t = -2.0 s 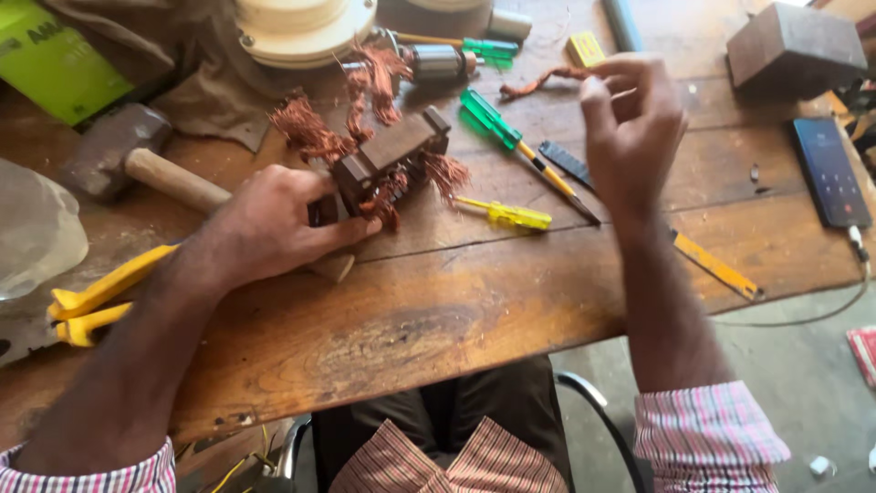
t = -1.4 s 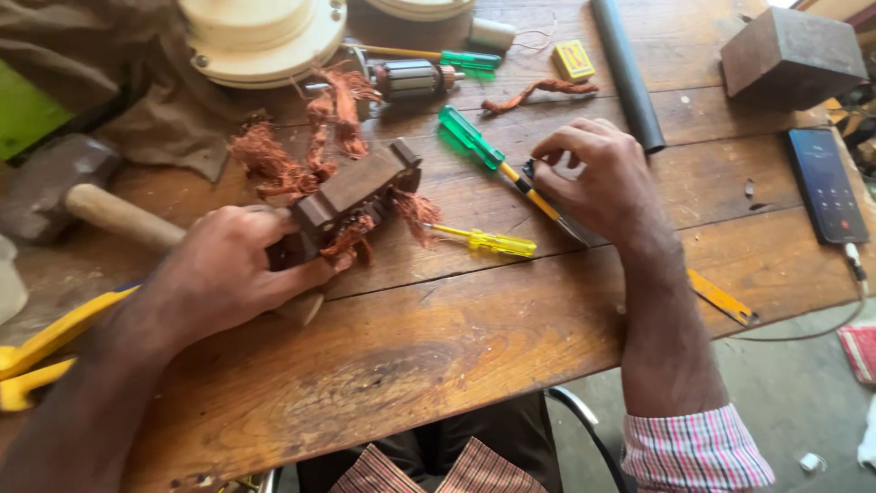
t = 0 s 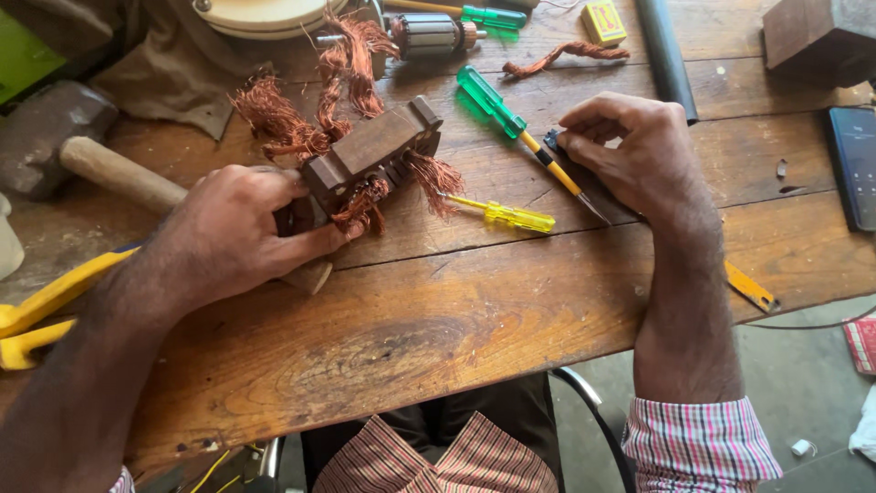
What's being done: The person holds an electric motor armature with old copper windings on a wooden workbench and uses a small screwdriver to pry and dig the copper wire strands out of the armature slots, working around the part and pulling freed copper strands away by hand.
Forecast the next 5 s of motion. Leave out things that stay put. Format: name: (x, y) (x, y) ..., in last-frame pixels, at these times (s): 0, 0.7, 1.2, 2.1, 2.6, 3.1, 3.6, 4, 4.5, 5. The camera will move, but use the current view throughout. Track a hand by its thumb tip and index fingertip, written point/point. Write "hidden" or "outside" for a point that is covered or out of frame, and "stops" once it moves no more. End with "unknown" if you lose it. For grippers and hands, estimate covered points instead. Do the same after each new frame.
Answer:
small yellow screwdriver: (506, 215) (506, 215) (489, 198) (443, 211) (433, 219) (431, 225) (444, 216) (451, 213) (447, 224) (434, 231)
left hand: (349, 238)/(326, 207) (341, 244)/(326, 212) (336, 238)/(314, 202) (375, 218)/(314, 200) (371, 226)/(316, 198) stops
right hand: (563, 140)/(564, 123) (485, 173)/(507, 177) (454, 212)/(454, 171) (415, 209)/(413, 181) (413, 226)/(411, 206) (414, 227)/(409, 207) (412, 214)/(406, 184) (415, 210)/(408, 182) (430, 222)/(415, 190) (432, 237)/(429, 225)

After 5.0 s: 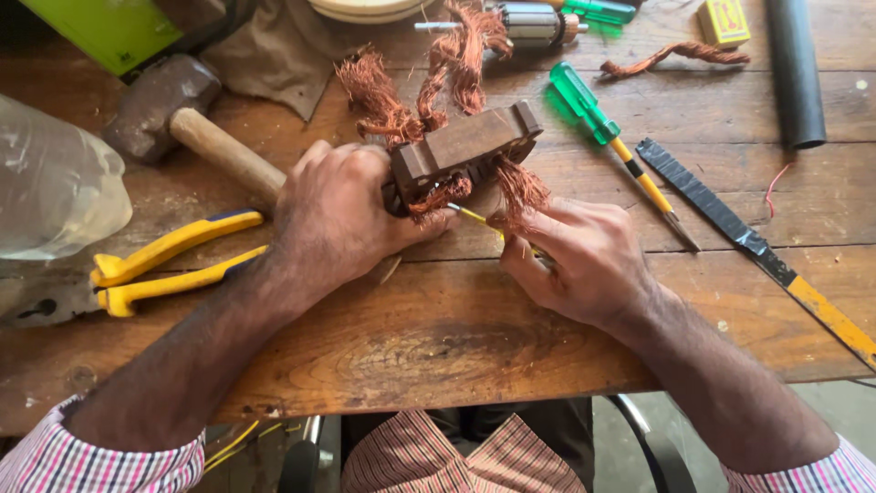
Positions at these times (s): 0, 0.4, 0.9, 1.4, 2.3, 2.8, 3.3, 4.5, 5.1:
motor core with frayed copper windings: (463, 152) (461, 151) (462, 152) (465, 152) (467, 151) (467, 153) (465, 156) (477, 177) (477, 177)
small yellow screwdriver: (502, 233) (505, 228) (501, 228) (506, 231) (483, 224) (474, 230) (488, 260) (644, 261) (635, 262)
left hand: (451, 227)/(400, 195) (458, 228)/(405, 203) (456, 229)/(399, 200) (457, 223)/(409, 198) (442, 228)/(387, 215) (447, 223)/(386, 208) (440, 237)/(383, 209) (415, 232)/(419, 130) (455, 232)/(463, 200)
right hand: (511, 245)/(511, 232) (517, 240)/(501, 215) (504, 250)/(487, 215) (494, 242)/(485, 208) (494, 255)/(477, 205) (481, 278)/(466, 224) (492, 290)/(479, 245) (639, 262)/(666, 226) (630, 268)/(652, 233)

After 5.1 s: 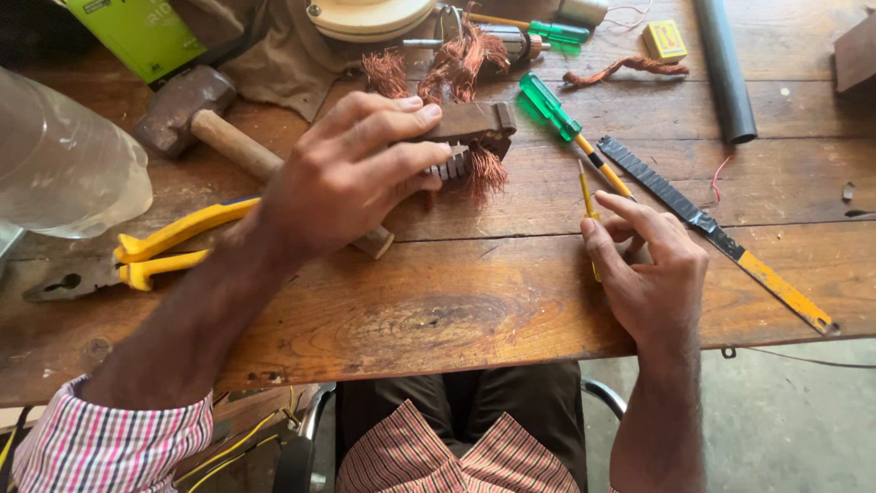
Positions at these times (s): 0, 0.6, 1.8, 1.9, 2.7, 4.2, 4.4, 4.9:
small yellow screwdriver: (591, 219) (592, 211) (631, 210) (614, 232) (611, 225) (599, 212) (601, 212) (594, 209)
left hand: (437, 183)/(442, 151) (442, 186)/(435, 112) (387, 124)/(383, 111) (374, 99)/(375, 84) (401, 218)/(394, 162) (433, 203)/(374, 185) (428, 203)/(375, 185) (420, 212)/(374, 186)
right hand: (588, 225)/(603, 193) (593, 222)/(608, 194) (638, 218)/(639, 194) (620, 232)/(612, 204) (609, 231)/(605, 200) (596, 222)/(601, 188) (593, 217)/(607, 190) (599, 216)/(602, 196)

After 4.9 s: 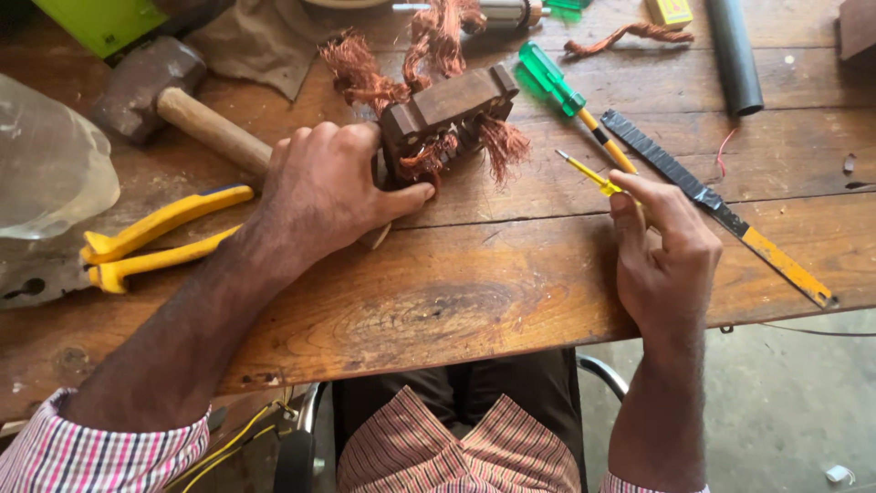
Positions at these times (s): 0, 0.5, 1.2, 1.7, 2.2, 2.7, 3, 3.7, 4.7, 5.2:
motor core with frayed copper windings: (448, 116) (448, 116) (437, 87) stops
small yellow screwdriver: (610, 188) (630, 205) (617, 27) (547, 165) (513, 179) (510, 187) (511, 187) (491, 215) (563, 143) (544, 147)
left hand: (423, 196)/(371, 168) (420, 186)/(377, 172) (414, 157)/(369, 153) (410, 149)/(370, 149) (404, 155)/(369, 150) (407, 156)/(366, 147) (407, 157)/(368, 151) (408, 156)/(367, 146) (411, 157)/(368, 154) (410, 158)/(369, 155)
right hand: (616, 194)/(619, 174) (611, 208)/(629, 187) (583, 24)/outside (505, 155)/(534, 146) (481, 171)/(507, 157) (475, 180)/(502, 169) (473, 181)/(500, 168) (461, 229)/(465, 213) (530, 118)/(548, 108) (532, 117)/(527, 129)

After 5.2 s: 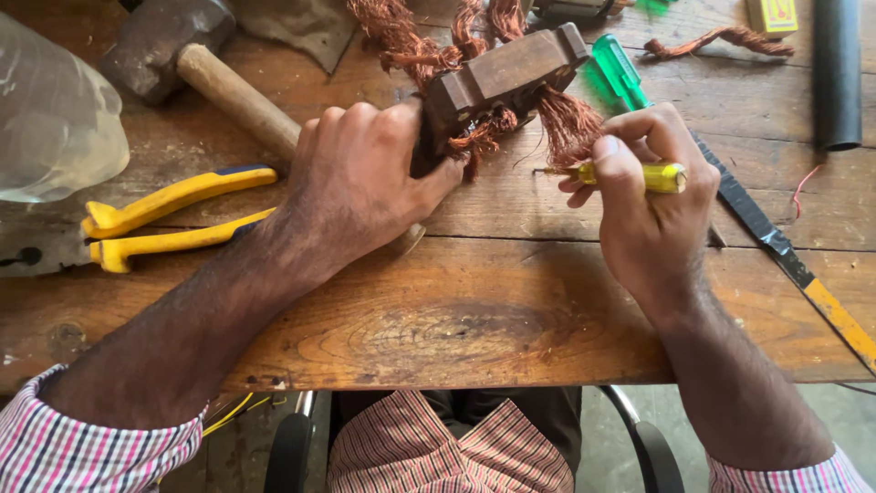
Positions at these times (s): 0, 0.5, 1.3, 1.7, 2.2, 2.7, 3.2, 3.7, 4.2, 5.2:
small yellow screwdriver: (619, 175) (637, 188) (618, 196) (628, 183) (635, 182) (584, 214) (578, 220) (586, 209) (596, 199) (647, 197)
right hand: (611, 139)/(600, 151) (605, 153)/(619, 141) (589, 168)/(603, 151) (601, 152)/(599, 140) (610, 148)/(606, 136) (532, 192)/(531, 182) (521, 200)/(534, 193) (534, 189)/(538, 185) (542, 179)/(532, 177) (580, 151)/(574, 158)

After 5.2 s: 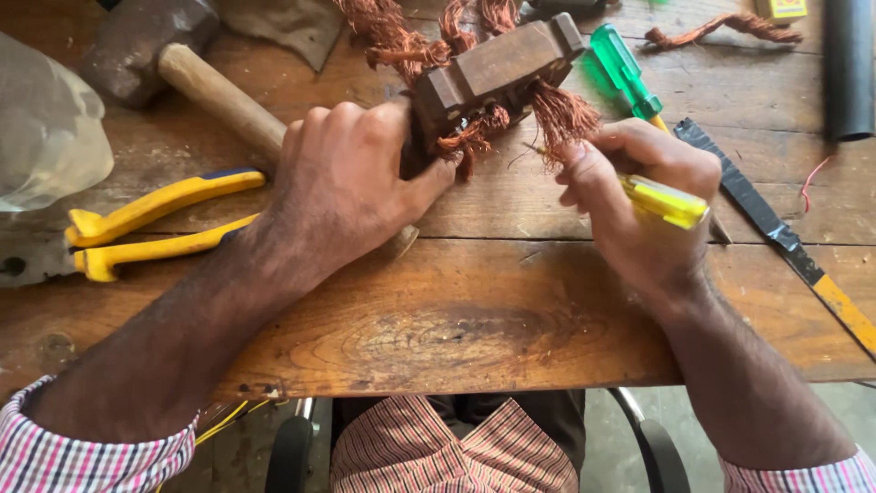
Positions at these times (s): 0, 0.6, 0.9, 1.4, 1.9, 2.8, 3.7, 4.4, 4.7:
motor core with frayed copper windings: (497, 78) (495, 79) (496, 87) (510, 111) stops
small yellow screwdriver: (646, 194) (613, 229) (554, 237) (532, 205) (527, 198) (532, 207) (542, 205) (586, 193) (601, 213)
left hand: (453, 165)/(401, 151) (456, 168)/(425, 151) (464, 179)/(414, 166) (468, 210)/(407, 167) (452, 214)/(426, 154) (450, 210)/(438, 164) (466, 216)/(433, 160) (457, 212)/(435, 162) (456, 203)/(415, 162)
right hand: (575, 147)/(570, 154) (542, 169)/(568, 194) (512, 185)/(524, 178) (509, 212)/(510, 152) (507, 202)/(527, 136) (504, 217)/(514, 171) (505, 208)/(511, 168) (544, 189)/(572, 206) (544, 192)/(556, 187)

